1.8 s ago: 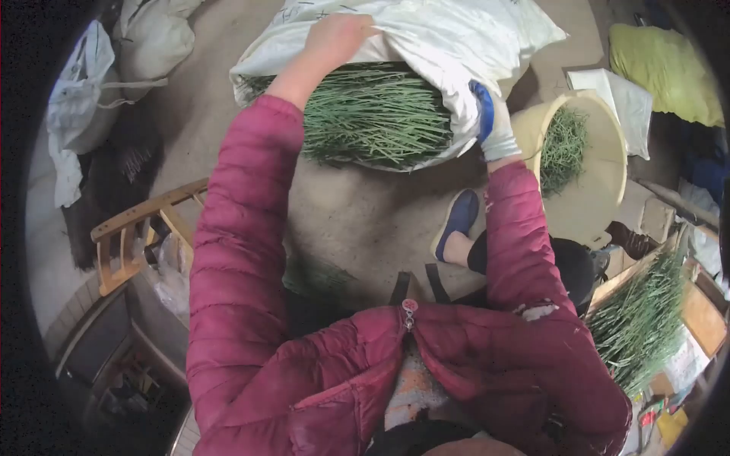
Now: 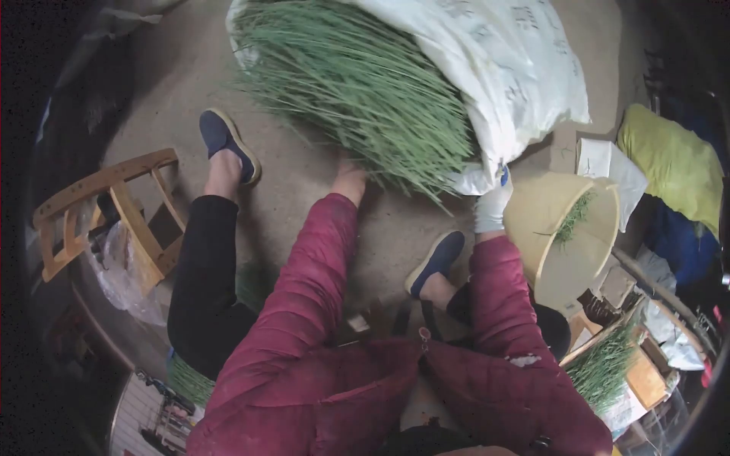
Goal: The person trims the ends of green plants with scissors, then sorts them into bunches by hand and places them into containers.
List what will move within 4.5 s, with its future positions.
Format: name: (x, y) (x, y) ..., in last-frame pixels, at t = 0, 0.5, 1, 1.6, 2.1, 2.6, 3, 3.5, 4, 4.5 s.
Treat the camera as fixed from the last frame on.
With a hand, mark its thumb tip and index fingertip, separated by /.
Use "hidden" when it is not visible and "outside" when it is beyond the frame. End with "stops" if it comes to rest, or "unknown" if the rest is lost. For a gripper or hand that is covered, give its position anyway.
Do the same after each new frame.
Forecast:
white woven sack with printed characters: (485, 68) (468, 58) (472, 37) (485, 53) (489, 62) stops
small bunch of green stalks: hidden hidden hidden hidden hidden hidden (407, 177) (425, 176) (438, 372) (368, 383)
left hand: (347, 196)/(353, 182) (343, 168)/(333, 158) (248, 201)/(253, 199) (398, 190)/(394, 156) (358, 199)/(372, 187) (344, 226)/(354, 209) (348, 232)/(358, 211) (359, 230)/(369, 211) (380, 372)/(398, 345) (363, 386)/(367, 381)
right hand: (495, 160)/(487, 159) (493, 184)/(489, 184) (489, 75)/(482, 75) (467, 108)/(470, 93) (395, 194)/(397, 168) (380, 212)/(381, 188) (423, 210)/(433, 188) (428, 202)/(432, 185) (422, 388)/(424, 363) (381, 392)/(378, 385)

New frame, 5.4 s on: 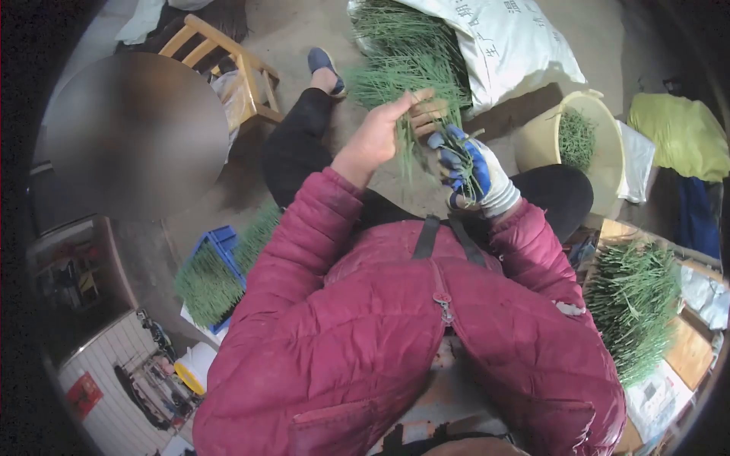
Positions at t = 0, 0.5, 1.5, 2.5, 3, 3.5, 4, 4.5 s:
small bunch of green stalks: (431, 123) (413, 114) (410, 114) (382, 110) (412, 159) (246, 269) hidden hidden
left hand: (412, 96)/(436, 98) (407, 76)/(416, 97) (392, 83)/(403, 97) (364, 62)/(365, 85) (426, 159)/(427, 167) (233, 251)/(235, 248) (274, 232)/(255, 243) (300, 233)/(284, 229)
right hand: (457, 125)/(436, 135) (480, 129)/(469, 121) (438, 125)/(432, 114) (618, 123)/(615, 117) (450, 92)/(441, 86) (487, 106)/(468, 106) (423, 121)/(422, 118) (422, 127)/(421, 126)

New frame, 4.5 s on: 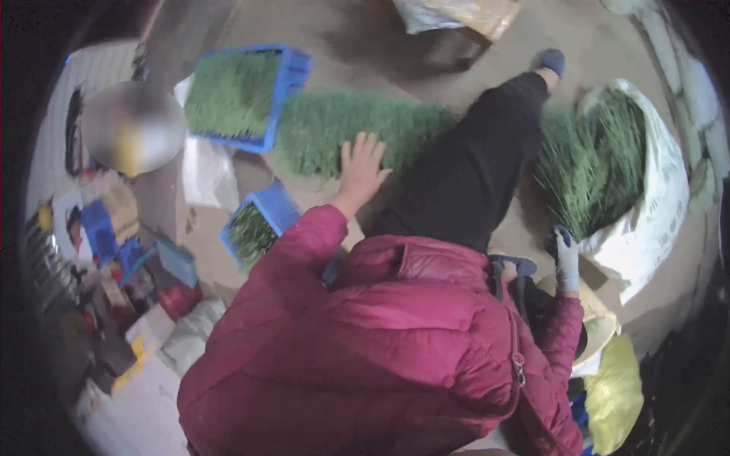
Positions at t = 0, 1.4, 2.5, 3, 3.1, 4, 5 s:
large bunch of green stalks: hidden hidden (560, 191) (568, 184) (575, 186) (591, 223) (590, 303)
left hand: (386, 166)/(377, 144) (540, 174)/(546, 177) (557, 199)/(530, 193) (569, 180)/(544, 183) (569, 184)/(542, 183) (593, 211)/(595, 192) (596, 303)/(606, 294)
right hand: (555, 231)/(554, 225) (570, 191)/(576, 191) (569, 217)/(585, 208) (576, 207)/(583, 204) (608, 185)/(615, 179) (608, 239)/(614, 225) (617, 318)/(624, 303)

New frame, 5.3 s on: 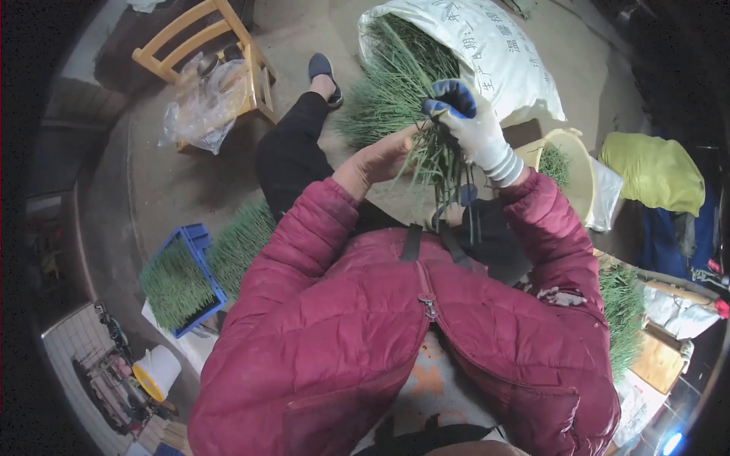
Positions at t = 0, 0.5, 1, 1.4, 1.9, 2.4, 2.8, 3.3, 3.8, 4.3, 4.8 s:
large bunch of green stalks: (424, 137) (433, 126) (426, 146) (429, 134) (425, 140) (436, 171) (429, 150) (406, 149) (408, 147) (404, 141) (406, 141)
left hand: (416, 142)/(443, 123) (417, 173)/(425, 167) (406, 153)/(421, 126) (404, 150)/(410, 123) (396, 148)/(410, 117) (391, 181)/(410, 150) (430, 167)/(432, 160) (392, 161)/(381, 155) (398, 157)/(381, 154) (388, 146)/(416, 135) (388, 150)/(420, 133)
right hand: (429, 101)/(432, 90) (369, 222)/(358, 196) (432, 120)/(423, 122) (503, 78)/(499, 73) (465, 143)/(457, 133) (464, 172)/(463, 149) (467, 133)/(465, 127) (492, 142)/(503, 125) (533, 113)/(525, 99) (480, 130)/(466, 121) (484, 114)/(478, 108)

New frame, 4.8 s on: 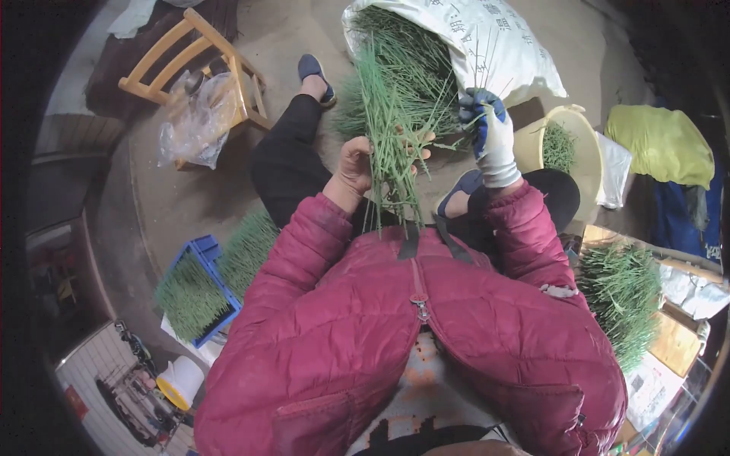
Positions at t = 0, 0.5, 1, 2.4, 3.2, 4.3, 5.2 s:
large bunch of green stalks: (391, 139) (416, 144) (402, 134) (400, 144) (384, 130) (381, 132) (386, 124)
left hand: (374, 150)/(406, 129) (414, 160)/(422, 150) (388, 153)/(376, 141) (403, 131)/(382, 134) (392, 129)/(382, 118) (380, 125)/(387, 123) (406, 134)/(402, 122)
right hand: (475, 99)/(468, 94) (460, 114)/(442, 102) (588, 92)/(574, 80) (436, 132)/(435, 136) (446, 124)/(444, 121) (430, 115)/(422, 96) (405, 110)/(409, 103)

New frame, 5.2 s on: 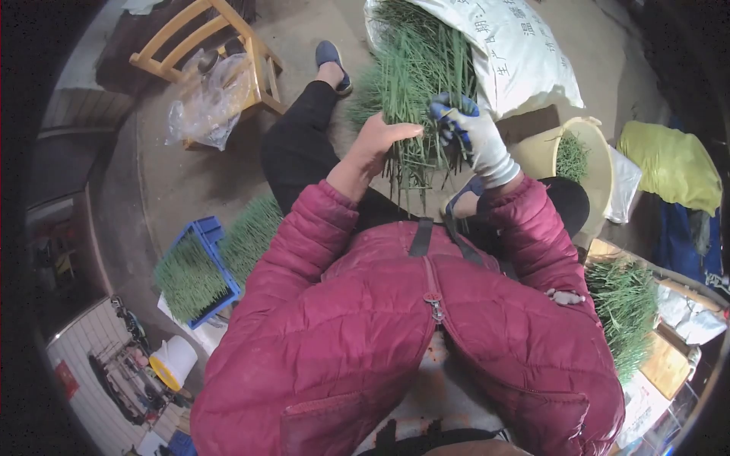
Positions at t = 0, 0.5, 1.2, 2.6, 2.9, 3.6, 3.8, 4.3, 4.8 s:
large bunch of green stalks: (407, 120) (404, 121) (400, 125) (389, 127) (379, 120) (422, 156) (428, 157) (430, 143) (431, 137)
left hand: (427, 133)/(423, 119) (411, 123)/(419, 117) (405, 112)/(417, 112) (384, 109)/(390, 109) (379, 98)/(396, 95) (415, 181)/(415, 160) (412, 195)/(419, 164) (438, 199)/(436, 171) (445, 185)/(436, 152)
right hand: (429, 108)/(432, 101) (428, 128)/(425, 117) (473, 117)/(468, 107) (438, 142)/(426, 124) (503, 110)/(493, 108) unknown

